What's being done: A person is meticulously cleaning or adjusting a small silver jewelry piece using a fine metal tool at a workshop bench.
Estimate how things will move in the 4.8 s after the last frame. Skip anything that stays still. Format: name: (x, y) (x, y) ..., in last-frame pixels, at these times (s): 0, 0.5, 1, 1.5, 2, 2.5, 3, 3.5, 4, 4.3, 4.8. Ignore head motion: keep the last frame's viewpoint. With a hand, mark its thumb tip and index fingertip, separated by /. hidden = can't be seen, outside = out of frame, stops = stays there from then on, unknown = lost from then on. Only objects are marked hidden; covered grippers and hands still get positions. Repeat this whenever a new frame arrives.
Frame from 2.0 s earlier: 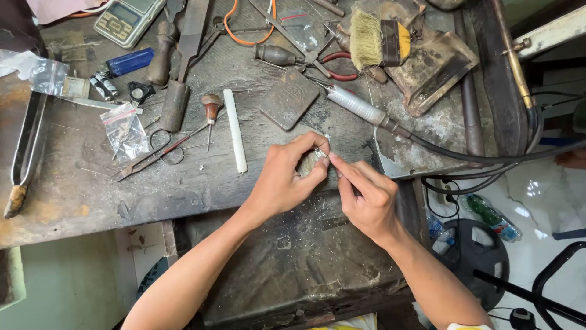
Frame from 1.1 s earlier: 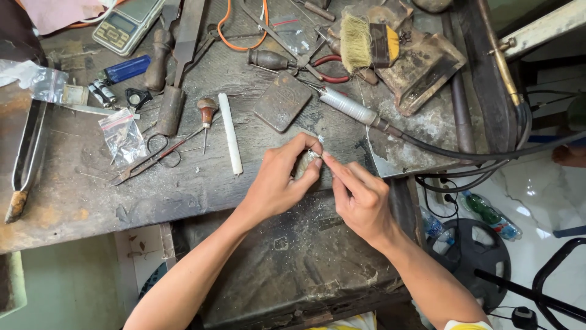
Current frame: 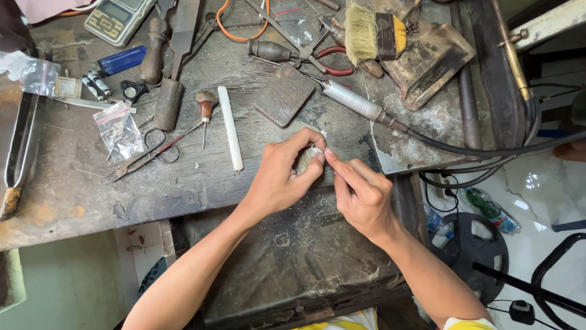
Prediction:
small silver ring: (316, 149) (315, 149) (316, 149) (315, 149) (315, 150) (315, 149) (314, 150) (314, 149) (290, 128) stops
fine metal hand tool: (326, 155) (326, 155) (326, 155) (325, 155) (325, 155) (320, 141) (315, 127) (318, 127) (331, 138) (328, 140) (325, 142)
left hand: (322, 154)/(326, 147) (320, 154)/(326, 148) (321, 155)/(325, 145) (320, 155)/(325, 146) (321, 155)/(326, 147) (321, 160)/(324, 149) (321, 160)/(322, 148) (320, 160)/(323, 147) (293, 134)/(294, 121) (295, 135)/(295, 122) (297, 137)/(297, 124)
right hand: (340, 166)/(324, 156) (337, 167)/(320, 159) (343, 170)/(325, 156) (342, 168)/(322, 155) (341, 170)/(321, 159) (354, 155)/(332, 141) (314, 114)/(300, 107) (320, 122)/(304, 118) (345, 149)/(332, 142) (340, 149)/(328, 144) (337, 148)/(327, 145)

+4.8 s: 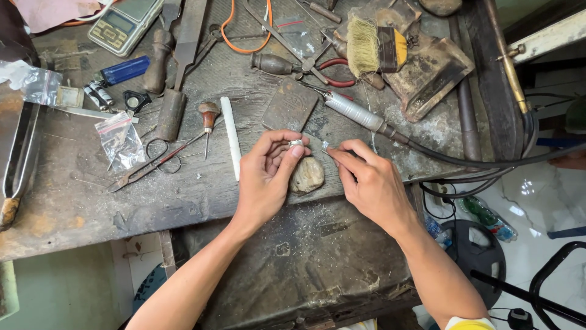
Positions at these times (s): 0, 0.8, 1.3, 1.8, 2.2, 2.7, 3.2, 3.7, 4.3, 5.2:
small silver ring: (297, 143) (297, 142) (303, 147) (299, 143) (307, 150) (320, 159) stops
fine metal hand tool: (328, 153) (328, 152) (331, 152) (329, 154) (333, 152) (342, 166) (334, 167) stops
left hand: (300, 149)/(300, 136) (301, 147)/(303, 135) (306, 151)/(309, 140) (303, 149)/(304, 137) (311, 155)/(314, 141) (323, 167)/(329, 148) (324, 169)/(329, 153) (325, 169)/(332, 158) stops
right hand: (339, 160)/(329, 156) (342, 161)/(329, 156) (345, 161)/(333, 154) (341, 161)/(329, 157) (345, 161)/(333, 155) (353, 173)/(341, 164) (347, 175)/(331, 166) stops

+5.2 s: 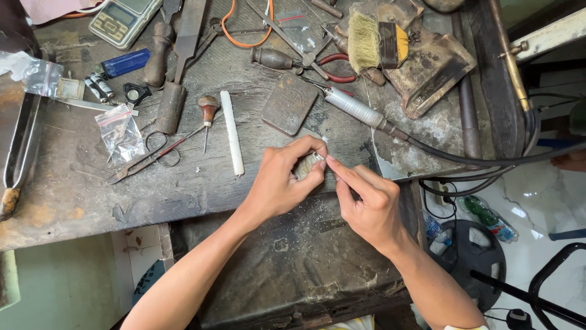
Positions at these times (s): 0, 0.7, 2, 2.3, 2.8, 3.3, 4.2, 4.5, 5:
small silver ring: (318, 157) (317, 156) (317, 158) (318, 157) (316, 157) (316, 157) (299, 137) stops
fine metal hand tool: (328, 162) (327, 162) (327, 163) (324, 151) (319, 133) (318, 132) (331, 146) stops
left hand: (323, 162)/(329, 154) (323, 162)/(328, 154) (321, 163)/(327, 156) (323, 165)/(325, 155) (323, 166)/(324, 154) (321, 165)/(325, 152) (302, 142)/(304, 129) (303, 144)/(305, 131) (306, 145)/(308, 132)
right hand: (343, 172)/(325, 161) (341, 172)/(324, 164) (339, 174)/(325, 171) (351, 162)/(335, 147) (321, 123)/(308, 117) (320, 127)/(305, 122) (343, 153)/(334, 150) stops

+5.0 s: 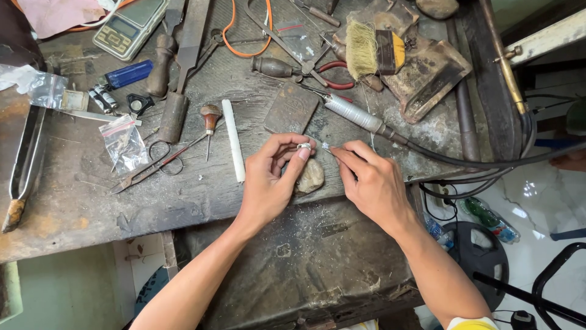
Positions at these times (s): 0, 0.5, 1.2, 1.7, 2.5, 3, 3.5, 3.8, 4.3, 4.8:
small silver ring: (304, 146) (308, 149) (313, 153) (320, 160) stops
fine metal hand tool: (331, 152) (332, 153) (333, 152) (346, 165) (331, 166) stops
left hand: (307, 152)/(308, 138) (310, 155)/(311, 141) (315, 157)/(319, 145) (320, 164)/(327, 153) (326, 169)/(326, 158) stops
right hand: (339, 157)/(331, 156) (341, 157)/(333, 155) (344, 155)/(332, 152) (355, 164)/(344, 162) (343, 170)/(328, 164) (341, 170)/(325, 164) (343, 170)/(327, 164) (342, 171)/(325, 165) (342, 174)/(324, 168) (342, 174)/(323, 171)

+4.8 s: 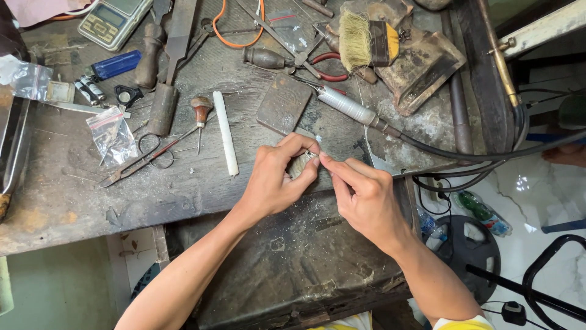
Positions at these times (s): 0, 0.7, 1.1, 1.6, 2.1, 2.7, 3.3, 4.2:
small silver ring: (311, 155) (309, 155) (310, 154) (311, 151) (310, 151) (309, 152) (292, 137) (294, 138)
fine metal hand tool: (321, 159) (319, 157) (321, 158) (328, 155) hidden hidden (328, 145) (324, 144)
left hand: (317, 158)/(320, 152) (316, 159)/(318, 150) (314, 160)/(319, 147) (306, 156)/(317, 148) (309, 153)/(318, 146) (309, 156)/(316, 146) (291, 143)/(295, 132) (294, 143)/(297, 132)
right hand: (335, 167)/(316, 163) (335, 169)/(317, 162) (336, 167)/(321, 159) (342, 163)/(325, 151) (338, 136)/(321, 125) (313, 126)/(296, 120) (340, 151)/(327, 144) (339, 149)/(326, 146)

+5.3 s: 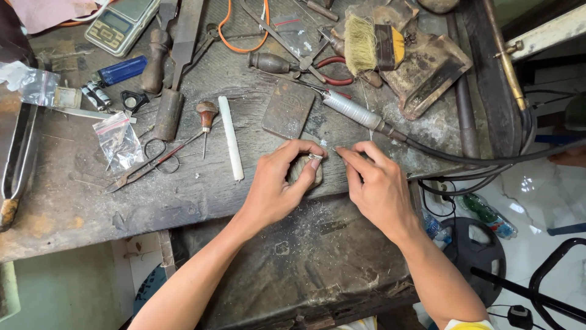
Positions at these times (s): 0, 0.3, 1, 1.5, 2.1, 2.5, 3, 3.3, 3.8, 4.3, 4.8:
fine metal hand tool: (337, 152) (335, 152) (336, 153) (338, 163) (333, 163) (330, 165) stops
left hand: (316, 160)/(322, 151) (316, 159)/(322, 152) (315, 159)/(322, 151) (316, 162)/(322, 148) (321, 165)/(329, 154) (324, 169)/(326, 155) (325, 167)/(328, 156) stops
right hand: (350, 160)/(337, 155) (349, 160)/(335, 154) (349, 161)/(335, 156) (350, 169)/(337, 161) (346, 169)/(331, 161) (343, 171)/(327, 162) (342, 173)/(325, 165) stops

